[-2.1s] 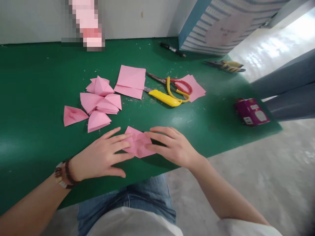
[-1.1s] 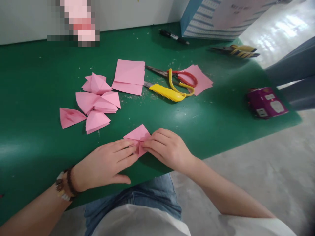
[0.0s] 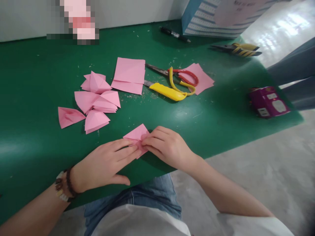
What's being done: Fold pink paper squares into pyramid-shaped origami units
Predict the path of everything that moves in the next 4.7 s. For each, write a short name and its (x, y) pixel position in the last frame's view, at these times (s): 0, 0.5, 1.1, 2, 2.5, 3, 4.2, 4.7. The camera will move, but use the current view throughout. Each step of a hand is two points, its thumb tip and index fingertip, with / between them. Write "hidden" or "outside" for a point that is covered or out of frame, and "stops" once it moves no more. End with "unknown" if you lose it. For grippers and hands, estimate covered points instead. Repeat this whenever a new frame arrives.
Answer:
left hand: (130, 181)/(143, 154) (131, 182)/(141, 156) (131, 181)/(143, 154) (127, 180)/(142, 157) (128, 178)/(142, 156) (127, 177)/(141, 156) (127, 179)/(142, 151) (128, 179)/(136, 157)
right hand: (144, 143)/(143, 144) (144, 143)/(143, 144) (145, 145)/(143, 144) (157, 168)/(155, 164) (166, 161)/(163, 158) (168, 160)/(168, 158) (142, 156)/(142, 160) (150, 147)/(144, 145)

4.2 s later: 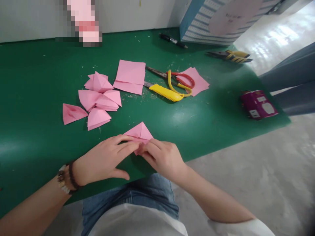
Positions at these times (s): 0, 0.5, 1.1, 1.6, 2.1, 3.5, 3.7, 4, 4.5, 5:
left hand: (127, 175)/(142, 147) (128, 174)/(136, 153) (134, 166)/(136, 148) (134, 148)/(132, 143) (136, 150)/(134, 140) (131, 167)/(138, 152) (130, 166)/(137, 151) (130, 167)/(136, 152) (129, 167)/(137, 150) (129, 166)/(133, 153)
right hand: (141, 152)/(142, 156) (149, 143)/(143, 141) (148, 145)/(144, 142) (141, 143)/(142, 142) (143, 141)/(142, 143) (150, 154)/(145, 158) (148, 152)/(144, 158) (148, 154)/(144, 158) (142, 147)/(143, 153) (135, 150)/(140, 151)

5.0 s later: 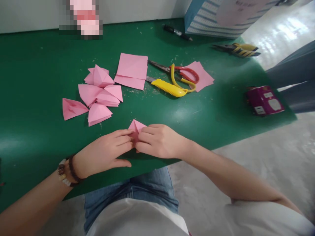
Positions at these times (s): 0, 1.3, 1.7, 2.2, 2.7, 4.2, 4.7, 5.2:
pink origami paper: (137, 132) (137, 134) (137, 134) (135, 135) (136, 135) (135, 130) (125, 125) (127, 122)
left hand: (130, 162)/(134, 150) (129, 165)/(137, 150) (132, 159)/(137, 151) (117, 149)/(126, 143) (123, 155)/(127, 141) (141, 148)/(132, 151) (122, 129)/(119, 115) (116, 131)/(123, 125)
right hand: (137, 146)/(141, 147) (136, 153)/(139, 147) (141, 150)/(139, 150) (140, 149)/(139, 150) (141, 149)/(140, 150) (139, 116)/(137, 119) (138, 112)/(136, 114) (136, 109)/(133, 110)

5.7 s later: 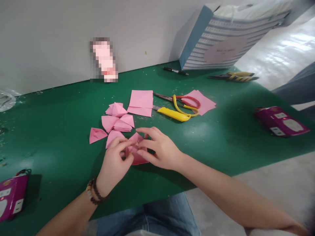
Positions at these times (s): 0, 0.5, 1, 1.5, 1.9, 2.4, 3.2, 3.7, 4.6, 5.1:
pink origami paper: (137, 149) (137, 145) (138, 142) (137, 146) (134, 147) (135, 148) (143, 153) (137, 149) (142, 151) (142, 153)
left hand: (130, 151)/(137, 142) (129, 150)/(138, 143) (131, 151)/(133, 138) (133, 148)/(128, 140) (129, 143)/(122, 136) (127, 142)/(124, 137) (130, 149)/(130, 144) (130, 143)/(125, 137) (132, 146)/(134, 136) (135, 148)/(137, 145)
right hand: (139, 149)/(139, 148) (149, 138)/(147, 132) (148, 145)/(138, 128) (148, 145)/(135, 140) (146, 149)/(136, 148) (146, 152)/(136, 146) (143, 149)/(145, 146) (154, 159)/(138, 147) (146, 142)/(142, 145) (146, 148)/(142, 146)

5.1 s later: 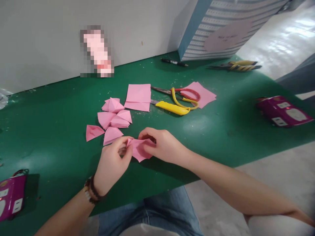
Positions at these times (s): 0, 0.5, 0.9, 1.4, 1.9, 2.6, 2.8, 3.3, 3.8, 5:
pink origami paper: (140, 149) (140, 152) (137, 151) (129, 155) (125, 155) (130, 162) (133, 158) (139, 156) (143, 158) (140, 150)
left hand: (133, 145)/(134, 141) (131, 149)/(138, 143) (133, 145)/(135, 139) (129, 148)/(129, 142) (131, 149)/(121, 142) (132, 149)/(131, 151) (131, 149)/(133, 147) (133, 149)/(132, 133) (133, 153)/(138, 138) (132, 145)/(135, 140)
right hand: (144, 144)/(140, 142) (146, 143)/(142, 140) (144, 141)/(142, 139) (136, 160)/(134, 141) (136, 177)/(133, 145) (138, 150)/(138, 149) (137, 150)/(137, 145) (139, 152)/(134, 142) (140, 147)/(134, 146) (143, 141)/(138, 134)

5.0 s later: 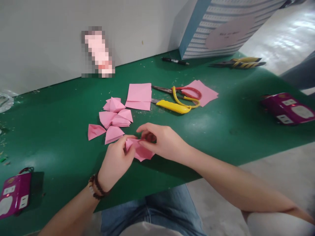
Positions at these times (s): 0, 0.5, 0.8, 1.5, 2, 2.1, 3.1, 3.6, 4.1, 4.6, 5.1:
pink origami paper: (141, 148) (133, 145) (134, 145) (140, 146) (136, 141) (134, 140) (136, 144) (139, 146) (138, 143) stops
left hand: (132, 144)/(135, 138) (125, 140)/(128, 131) (128, 140)/(131, 132) (134, 143)/(138, 134) (132, 142)/(134, 129) (130, 141)/(131, 128) (132, 144)/(133, 127) (134, 146)/(131, 121) (133, 140)/(126, 129) (132, 140)/(130, 127) (129, 133)/(132, 135)
right hand: (144, 139)/(139, 132) (143, 146)/(140, 135) (140, 145)/(137, 134) (145, 139)/(136, 129) (148, 132)/(141, 120) (148, 134)/(142, 121) (142, 140)/(136, 136) (142, 144)/(137, 142) (139, 137)/(141, 137) stops

